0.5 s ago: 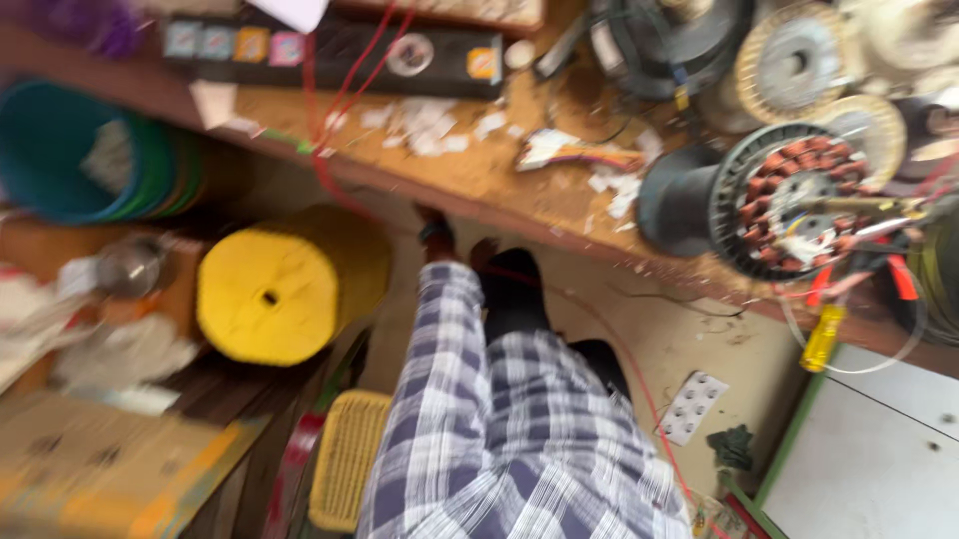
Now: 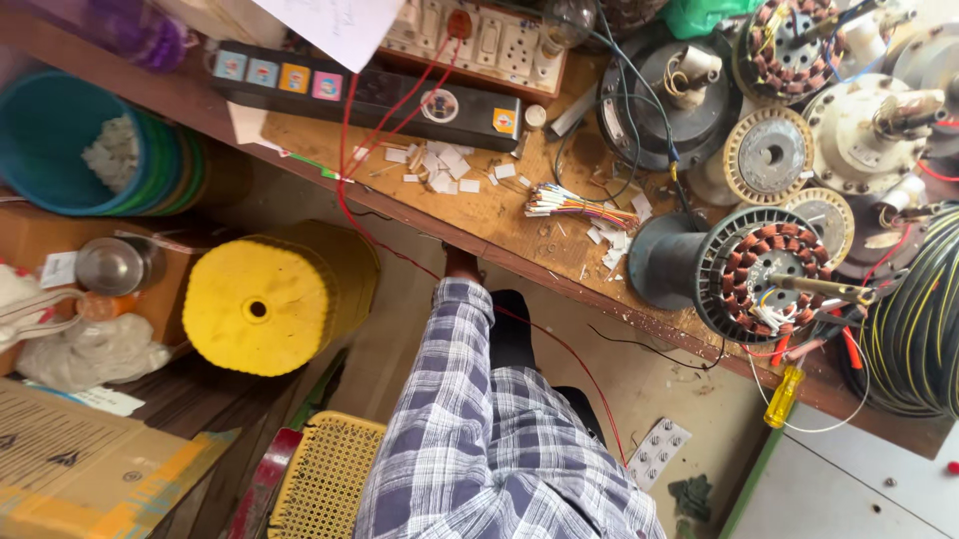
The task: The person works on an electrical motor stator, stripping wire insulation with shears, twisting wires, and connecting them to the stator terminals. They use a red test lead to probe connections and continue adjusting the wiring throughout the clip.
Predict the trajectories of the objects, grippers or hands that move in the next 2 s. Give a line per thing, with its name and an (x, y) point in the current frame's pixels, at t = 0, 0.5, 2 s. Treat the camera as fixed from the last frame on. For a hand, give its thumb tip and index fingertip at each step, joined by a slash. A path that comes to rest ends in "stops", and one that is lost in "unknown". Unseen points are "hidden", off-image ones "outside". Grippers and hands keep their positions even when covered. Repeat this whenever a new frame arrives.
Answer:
red test lead: (502, 311) (502, 311) outside
left hand: (476, 246)/(482, 245) (476, 176)/(482, 111) (784, 440)/(799, 422)
right hand: (692, 502)/(671, 496) (696, 466)/(678, 460) (806, 447)/(798, 444)

